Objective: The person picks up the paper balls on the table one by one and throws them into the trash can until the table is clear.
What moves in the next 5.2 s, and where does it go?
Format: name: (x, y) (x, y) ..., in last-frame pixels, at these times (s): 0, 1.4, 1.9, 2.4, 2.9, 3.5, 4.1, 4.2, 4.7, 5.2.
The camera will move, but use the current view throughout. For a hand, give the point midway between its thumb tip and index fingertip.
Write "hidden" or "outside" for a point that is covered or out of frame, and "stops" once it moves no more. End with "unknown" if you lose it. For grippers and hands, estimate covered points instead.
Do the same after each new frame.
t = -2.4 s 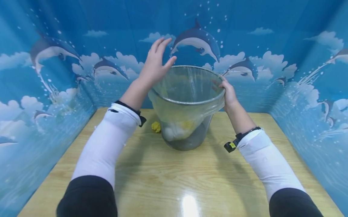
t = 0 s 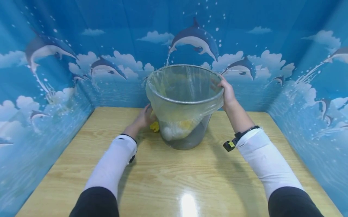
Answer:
yellow crumpled paper ball: (155, 127) (152, 128) (152, 128) (150, 122) (145, 111) (136, 86) (139, 60) (140, 58) (150, 52) (169, 56)
left hand: (153, 112) (154, 130) (153, 129) (152, 123) (147, 111) (139, 85) (143, 57) (144, 55) (156, 48) (175, 52)

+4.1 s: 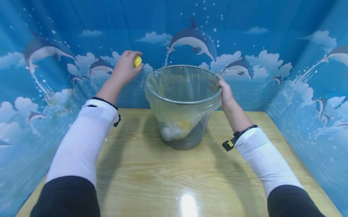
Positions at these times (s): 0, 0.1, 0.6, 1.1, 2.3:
yellow crumpled paper ball: (138, 61) (139, 59) (148, 53) (167, 57) hidden
left hand: (141, 58) (143, 55) (154, 49) (174, 53) unknown

